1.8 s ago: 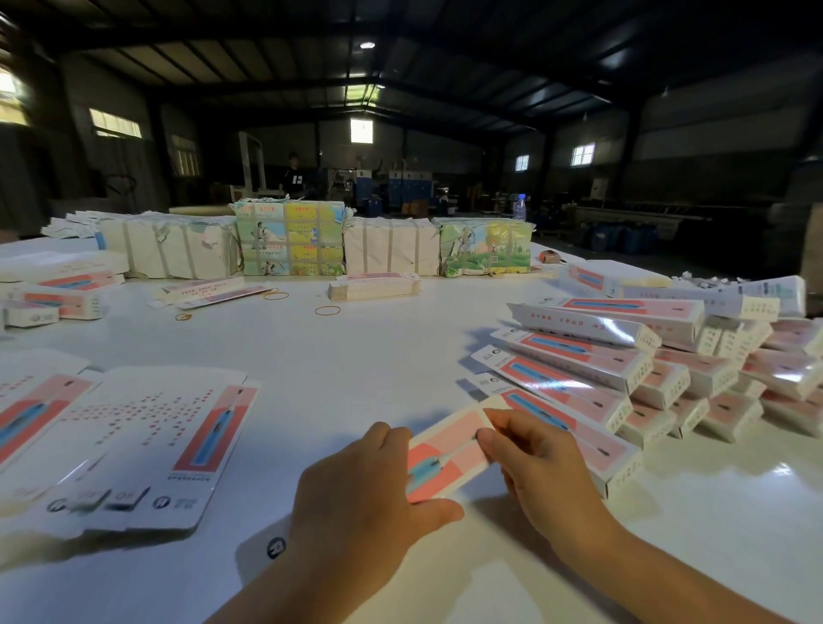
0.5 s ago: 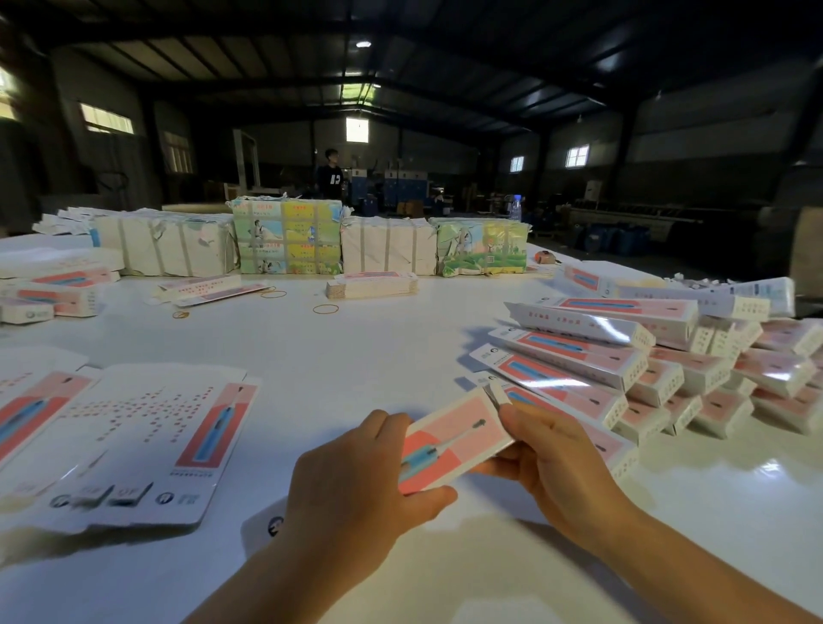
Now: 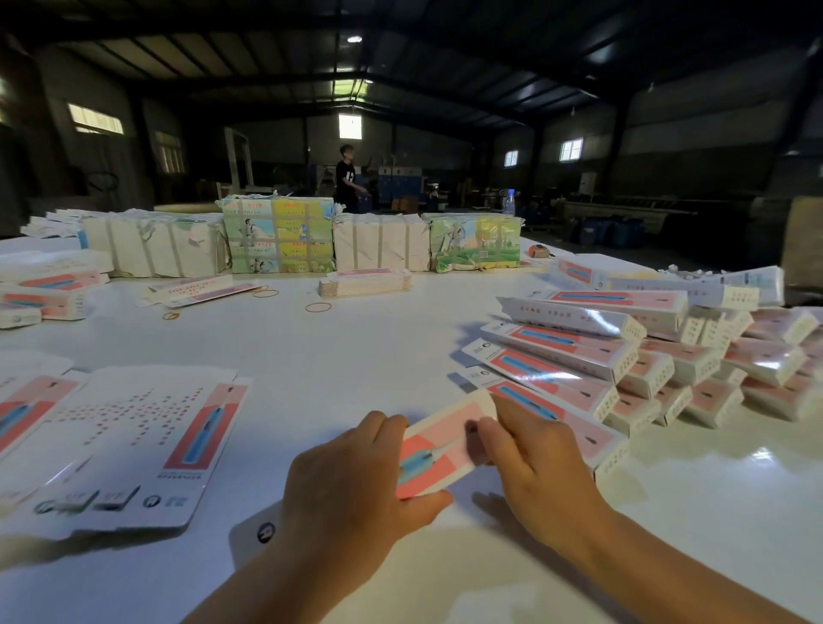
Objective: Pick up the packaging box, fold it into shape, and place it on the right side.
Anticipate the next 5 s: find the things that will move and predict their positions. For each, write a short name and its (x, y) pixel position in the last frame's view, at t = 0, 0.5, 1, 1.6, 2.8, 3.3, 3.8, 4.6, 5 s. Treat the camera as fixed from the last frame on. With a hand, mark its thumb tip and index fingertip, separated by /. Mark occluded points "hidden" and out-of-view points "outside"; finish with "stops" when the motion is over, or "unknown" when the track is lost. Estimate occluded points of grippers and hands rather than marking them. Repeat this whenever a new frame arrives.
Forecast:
pink and white toothbrush box: (399, 468) (385, 463) (501, 276) (647, 280) stops
pink and white toothbrush box: (15, 412) (15, 412) hidden hidden outside (200, 354) (402, 463) (394, 475) (386, 474)
left hand: (464, 490)/(427, 403) (437, 489)/(409, 410) (446, 497)/(423, 445) (433, 524)/(434, 485) outside (164, 339)/(178, 325) (453, 530)/(408, 416) (447, 518)/(418, 404) (444, 503)/(415, 413)
right hand: (484, 408)/(474, 445) (455, 431)/(446, 394) (533, 313)/(539, 273) (646, 232)/(653, 203) (455, 437)/(457, 456) (463, 459)/(459, 475) (464, 429)/(465, 474) (477, 452)/(445, 445) (488, 462)/(479, 470)

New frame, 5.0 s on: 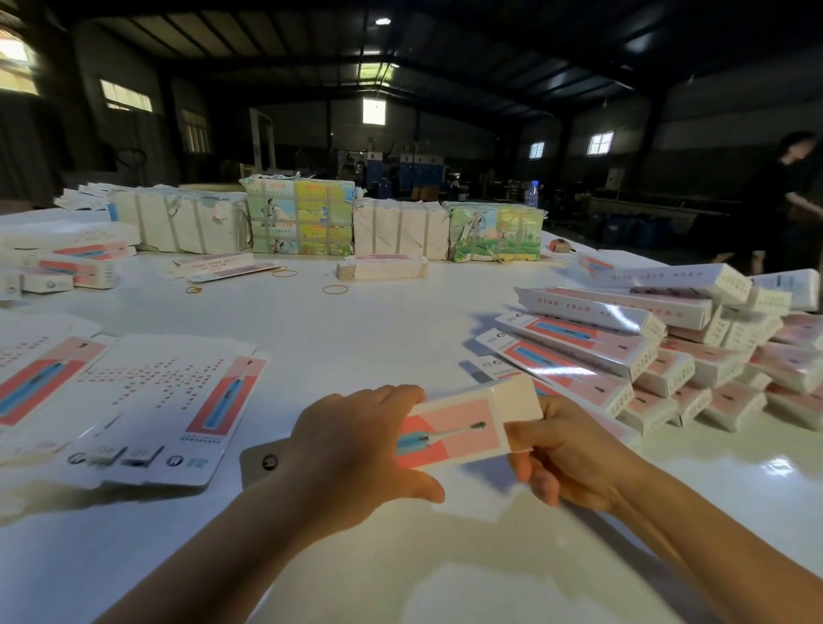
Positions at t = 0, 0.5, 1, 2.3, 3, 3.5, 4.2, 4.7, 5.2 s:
pink and white toothbrush box: (401, 440) (386, 420) (401, 447) (409, 439) (411, 446) (392, 437) (430, 368) (791, 272) (762, 274)
left hand: (451, 482)/(428, 395) (446, 449)/(399, 398) (464, 477)/(416, 411) (468, 462)/(427, 395) (470, 467)/(429, 389) (458, 462)/(420, 388) (458, 456)/(436, 404) unknown
right hand: (497, 447)/(488, 454) (489, 404)/(476, 393) (473, 415)/(470, 398) (491, 398)/(465, 391) (488, 404)/(478, 429) (452, 439)/(438, 396) (486, 401)/(491, 346) (779, 272)/(787, 269) (550, 288)/(532, 282)

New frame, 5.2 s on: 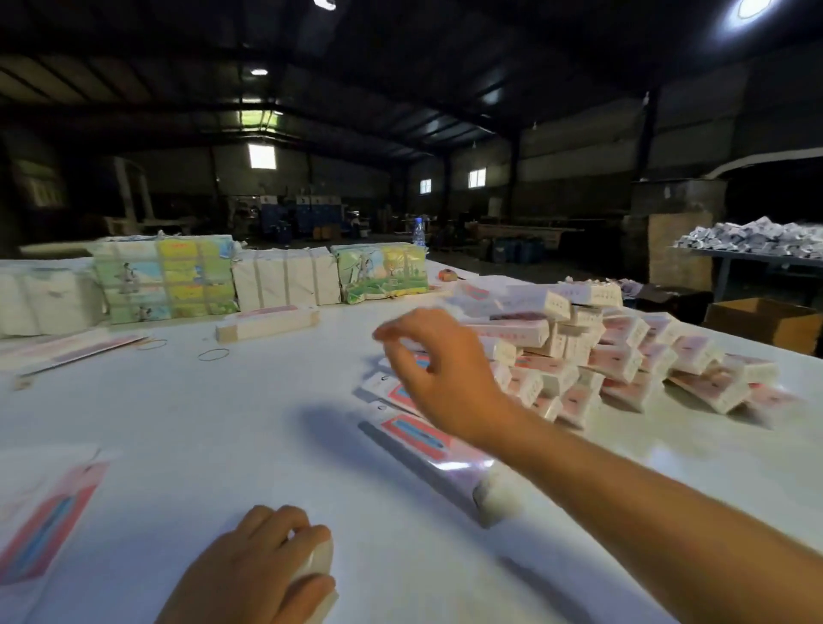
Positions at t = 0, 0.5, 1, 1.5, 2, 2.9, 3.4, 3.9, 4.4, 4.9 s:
pink and white toothbrush box: outside outside outside outside (248, 544) (247, 533) (243, 506) (253, 507) (260, 511) (269, 512)
left hand: (323, 607)/(329, 585) (284, 539)/(288, 502) outside outside (223, 487)/(232, 505) (285, 584)/(255, 509) (294, 521)/(250, 473) (310, 516)/(263, 472) (315, 519)/(271, 460) (334, 514)/(290, 473)
right hand: (387, 340)/(374, 335) (329, 507)/(343, 514) unknown

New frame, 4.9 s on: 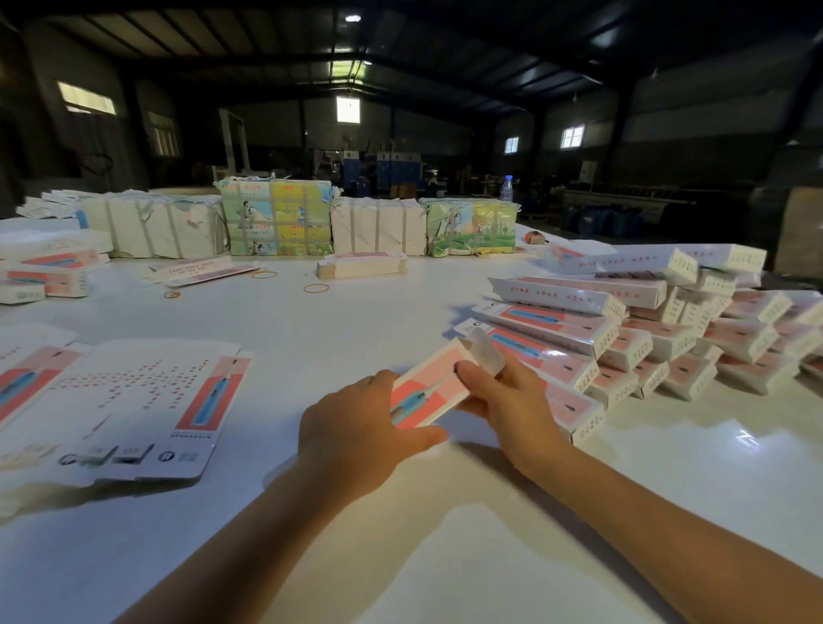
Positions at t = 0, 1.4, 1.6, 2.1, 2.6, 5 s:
pink and white toothbrush box: (392, 412) (382, 417) (382, 413) (375, 413) (513, 196) hidden
left hand: (449, 424)/(406, 386) (426, 423)/(392, 365) (427, 423)/(390, 364) (417, 439)/(378, 387) (432, 435)/(421, 412) unknown
right hand: (459, 364)/(454, 359) (456, 384)/(441, 397) (458, 373)/(438, 362) (431, 427)/(440, 334) (554, 247)/(573, 223) unknown

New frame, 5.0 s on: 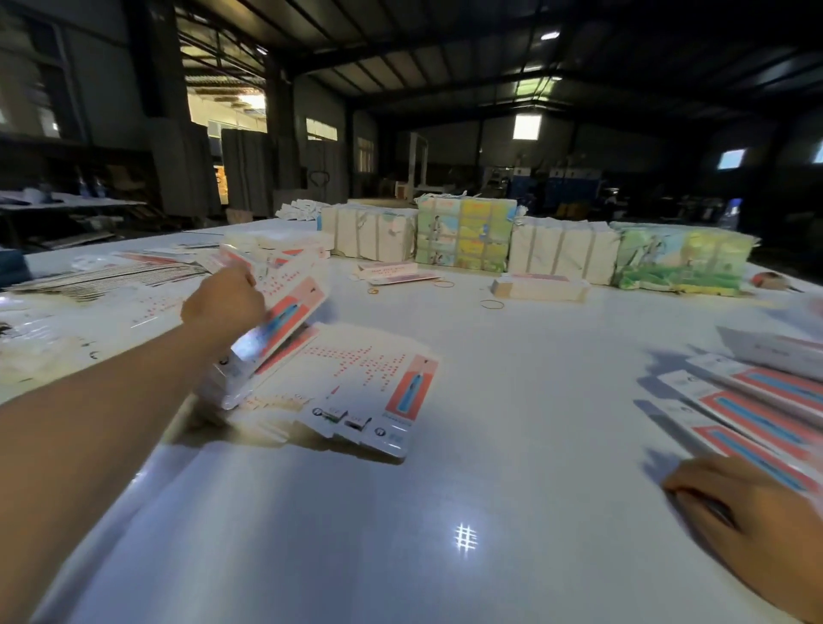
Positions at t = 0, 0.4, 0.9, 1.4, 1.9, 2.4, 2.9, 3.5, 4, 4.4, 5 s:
pink and white toothbrush box: hidden (552, 426) (598, 487) (604, 482) (606, 475) (589, 437) (603, 455) (588, 446) (601, 446) (586, 442) (593, 442)

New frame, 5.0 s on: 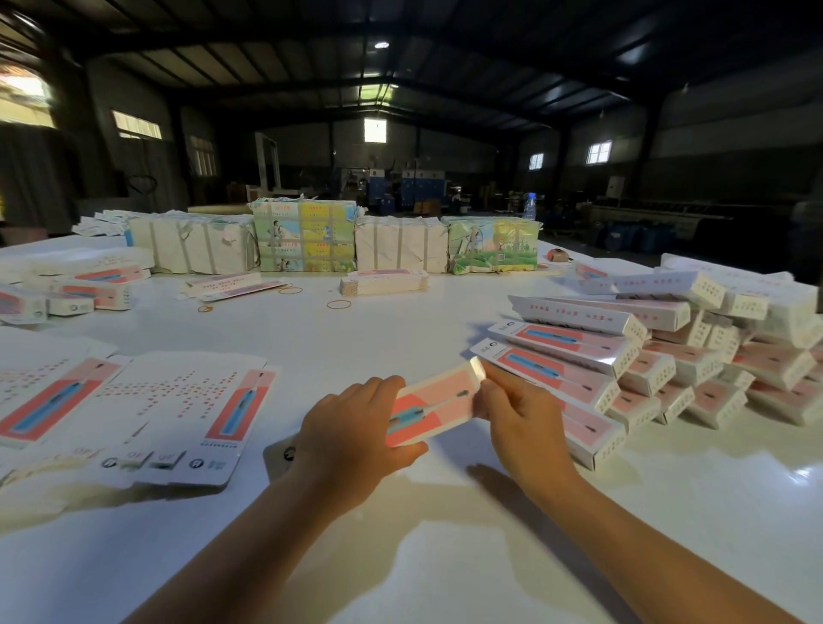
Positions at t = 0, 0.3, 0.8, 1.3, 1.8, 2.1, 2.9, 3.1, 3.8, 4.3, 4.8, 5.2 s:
pink and white toothbrush box: (392, 417) (393, 418) (385, 417) (411, 351) (710, 259) (761, 261) stops
pink and white toothbrush box: (44, 398) (44, 398) (44, 398) (44, 398) (44, 398) (44, 398) (44, 398) (21, 411) (72, 366) (377, 424) (386, 424) (392, 425)
left hand: (418, 468)/(393, 403) (430, 434)/(398, 376) (419, 427)/(389, 372) (431, 441)/(415, 365) (439, 489)/(448, 451) (460, 465)/(452, 448) (265, 352)/(253, 341) (96, 373)/outside (52, 334)/(45, 326) (367, 390)/(369, 403) (426, 445)/(410, 375) (436, 440)/(418, 371)
right hand: (486, 380)/(459, 393) (469, 382)/(452, 379) (442, 406)/(438, 370) (469, 383)/(474, 330) (725, 263)/(753, 258) (688, 198)/(703, 173) (453, 410)/(469, 439) (437, 405)/(451, 417) (431, 404)/(455, 430) (479, 410)/(463, 416) (471, 395)/(450, 419) (468, 416)/(451, 418)

